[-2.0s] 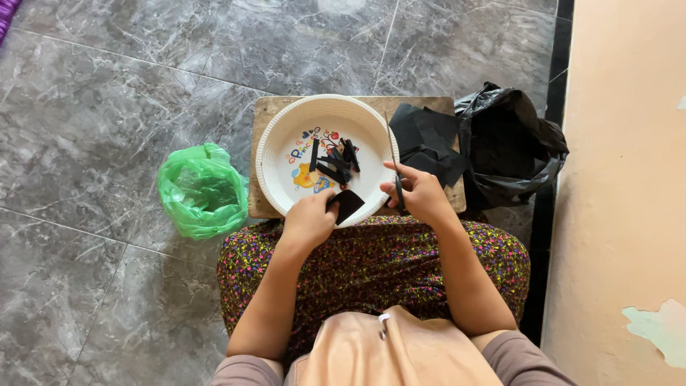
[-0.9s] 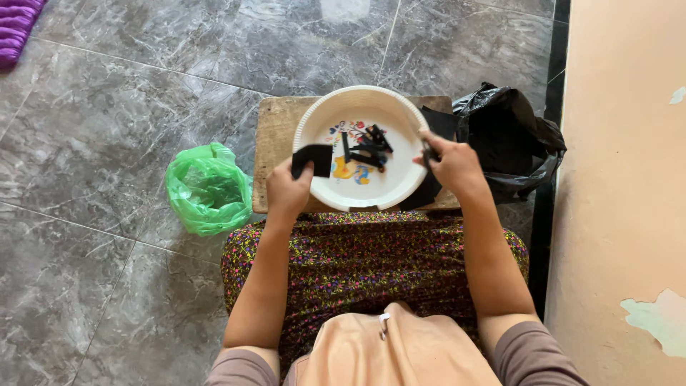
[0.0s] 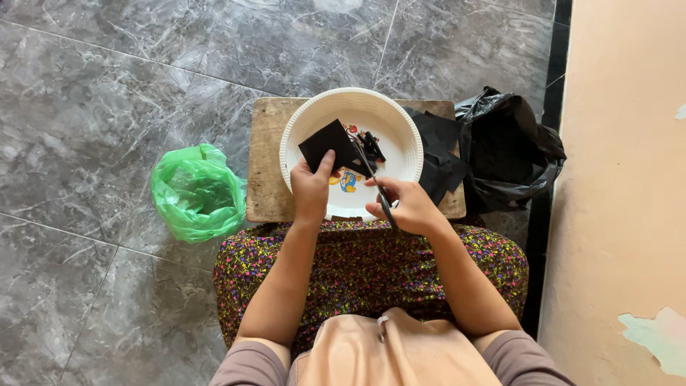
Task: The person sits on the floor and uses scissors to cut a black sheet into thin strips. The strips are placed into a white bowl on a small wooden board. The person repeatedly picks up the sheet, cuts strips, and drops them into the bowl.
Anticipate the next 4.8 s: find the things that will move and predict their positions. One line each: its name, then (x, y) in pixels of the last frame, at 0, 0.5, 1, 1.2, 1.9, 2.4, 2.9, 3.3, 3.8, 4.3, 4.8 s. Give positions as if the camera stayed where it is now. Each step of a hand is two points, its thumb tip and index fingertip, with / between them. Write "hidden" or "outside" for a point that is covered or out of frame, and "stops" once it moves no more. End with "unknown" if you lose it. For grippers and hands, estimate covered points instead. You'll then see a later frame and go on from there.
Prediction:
black-handled scissors: (374, 180) (374, 185) (377, 188) (377, 189) (369, 196) (373, 192) (373, 191) (376, 193) (369, 199) (368, 198) (375, 190)
black sheet: (328, 147) (338, 155) (349, 167) (347, 169) (331, 162) (344, 167) (342, 167) (344, 172) (330, 164) (333, 166) (350, 172)
left hand: (331, 152)/(334, 153) (341, 158)/(345, 159) (351, 171)/(354, 171) (348, 169)/(350, 171) (336, 164)/(337, 158) (349, 170)/(353, 170) (346, 169)/(349, 165) (352, 173)/(354, 171) (338, 164)/(341, 160) (337, 165)/(343, 162) (347, 170)/(352, 168)
right hand: (369, 208)/(368, 186) (365, 210)/(365, 199) (368, 208)/(367, 200) (369, 208)/(368, 201) (364, 222)/(365, 207) (364, 216)/(364, 205) (365, 214)/(365, 206) (366, 213)/(366, 205) (364, 226)/(364, 207) (362, 222)/(364, 210) (366, 211)/(365, 202)

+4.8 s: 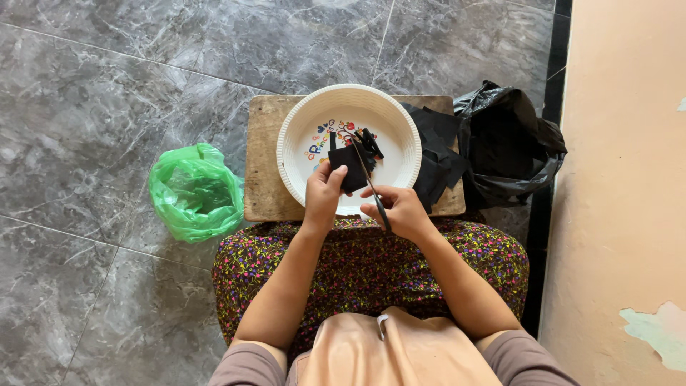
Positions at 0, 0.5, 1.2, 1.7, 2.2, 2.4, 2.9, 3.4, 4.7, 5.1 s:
black-handled scissors: (372, 187) (366, 198) (371, 192) (366, 202) (363, 198) (364, 196) (371, 190) (364, 202) stops
black sheet: (346, 168) (327, 156) (348, 169) (325, 156) (328, 155) (338, 161) (349, 166) (333, 151) (326, 149) (332, 149)
left hand: (344, 167)/(349, 165) (326, 159)/(330, 160) (350, 170)/(353, 172) (327, 159)/(332, 160) (333, 161)/(335, 163) (342, 166)/(345, 170) (344, 168)/(346, 168) (329, 161)/(332, 161) (329, 159)/(329, 148) (335, 160)/(332, 157)
right hand: (363, 208)/(363, 199) (360, 224)/(360, 208) (360, 214)/(360, 205) (359, 227)/(356, 210) (355, 223)/(357, 210) (357, 221)/(357, 207) (361, 211)/(361, 202) (357, 228)/(357, 210) stops

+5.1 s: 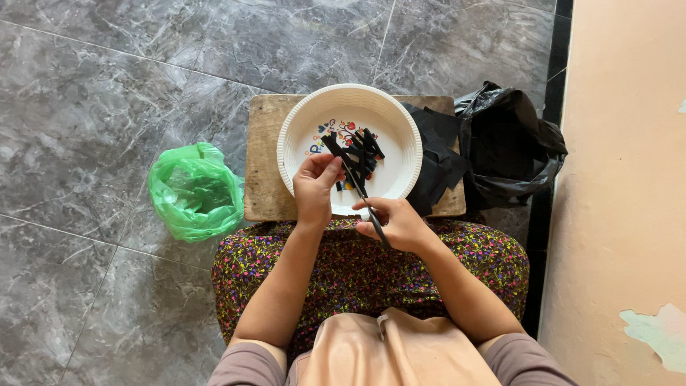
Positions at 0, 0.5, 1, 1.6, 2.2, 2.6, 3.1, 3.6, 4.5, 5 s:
black-handled scissors: (366, 204) (366, 195) (372, 195) (463, 145) (455, 146) (459, 147) (462, 146) (455, 152) (458, 157) (456, 157)
black sheet: (333, 149) (343, 154) (353, 167) hidden hidden hidden hidden hidden hidden hidden
black sheet: hidden hidden hidden hidden (429, 153) (430, 161) (428, 151) (378, 140) (410, 186) (406, 185)
left hand: (336, 160)/(333, 157) (343, 165)/(343, 163) (350, 173)/(351, 170) (361, 175)/(357, 164) (435, 186)/(437, 159) (427, 171)/(434, 156) (422, 138)/(416, 133) (362, 133)/(359, 135) (215, 330)/(208, 329) (228, 307)/(228, 306)
right hand: (358, 227)/(355, 210) (359, 221)/(358, 209) (362, 217)/(362, 206) (441, 163)/(455, 148) (442, 167)/(452, 151) (444, 163)/(453, 148) (444, 159)/(450, 145) (437, 161)/(447, 145) (426, 184)/(437, 167) (425, 181)/(434, 164)

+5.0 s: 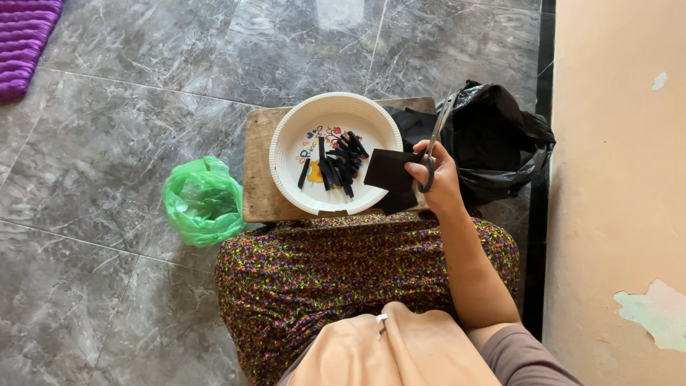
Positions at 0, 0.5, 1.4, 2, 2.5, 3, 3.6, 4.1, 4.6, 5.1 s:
black-handled scissors: (434, 142) (407, 131) (398, 133) (409, 135) (406, 131) (360, 162) (361, 165) (364, 163) (358, 169) (360, 168)
black sheet: (391, 170) (367, 167) (349, 157) (356, 156) (353, 154) (309, 130) (324, 138) (334, 146) (321, 138) (331, 144)
left hand: (240, 299)/(241, 299) (263, 226)/(248, 208) (339, 165)/(332, 148) (337, 171)/(345, 161) (343, 166)/(337, 145) (304, 148)/(306, 139) (317, 150)/(319, 142) (326, 157)/(329, 149) (317, 150)/(319, 142) (325, 155)/(327, 143)
right hand: (408, 166)/(416, 150) (382, 159)/(390, 141) (371, 162)/(381, 141) (377, 158)/(389, 145) (376, 155)/(387, 141) (354, 188)/(356, 163) (353, 190)/(356, 175) (353, 187)/(355, 174) (350, 194)/(354, 172) (350, 192)/(352, 174)

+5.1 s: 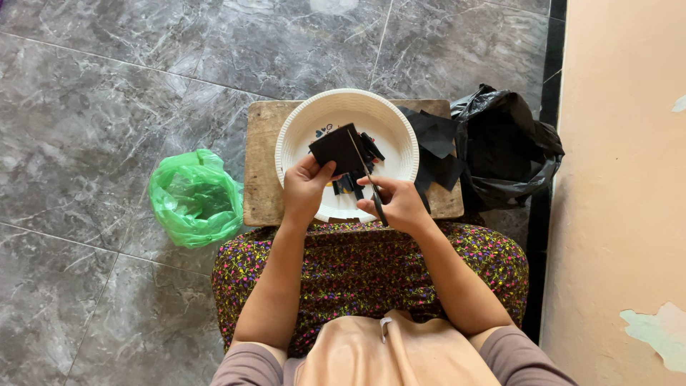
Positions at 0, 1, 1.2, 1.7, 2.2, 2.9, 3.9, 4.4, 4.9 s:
black sheet: (339, 151) (320, 145) (330, 150) (343, 160) (344, 158) (329, 152) (334, 154) (328, 148) (333, 153)
left hand: (332, 163)/(334, 150) (320, 156)/(322, 148) (328, 161)/(330, 151) (338, 169)/(341, 159) (339, 168)/(343, 158) (332, 162)/(334, 151) (329, 162)/(334, 162) (325, 159)/(329, 157) (332, 161)/(337, 156)

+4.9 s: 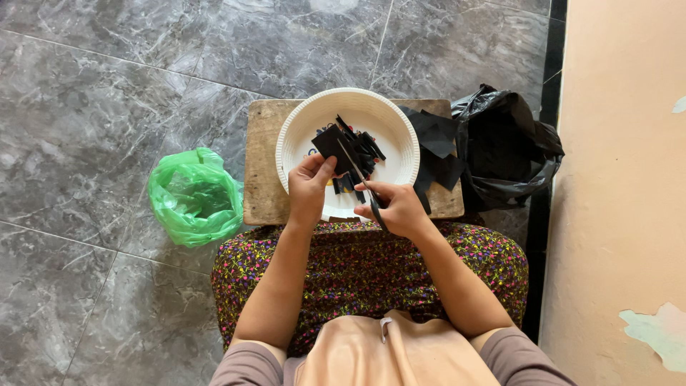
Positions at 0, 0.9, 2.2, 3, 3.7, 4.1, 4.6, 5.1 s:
black-handled scissors: (363, 183) (369, 180) (368, 191) (365, 198) (363, 197) (365, 198) (385, 186) (476, 132)
black sheet: (332, 150) (344, 158) (345, 161) (324, 151) (331, 156) (342, 163) (332, 156) hidden
left hand: (332, 159)/(336, 154) (340, 164)/(344, 162) (350, 172)/(339, 155) (326, 160)/(329, 158) (333, 163)/(336, 169) (345, 172)/(346, 177) (335, 166)/(332, 160) (333, 161)/(320, 154)
right hand: (357, 211)/(359, 188) (359, 203)/(359, 190) (359, 213)/(356, 202) (359, 223)/(359, 208) (357, 224)/(357, 210) (356, 220)/(357, 209) (373, 207)/(371, 193) (448, 151)/(480, 132)

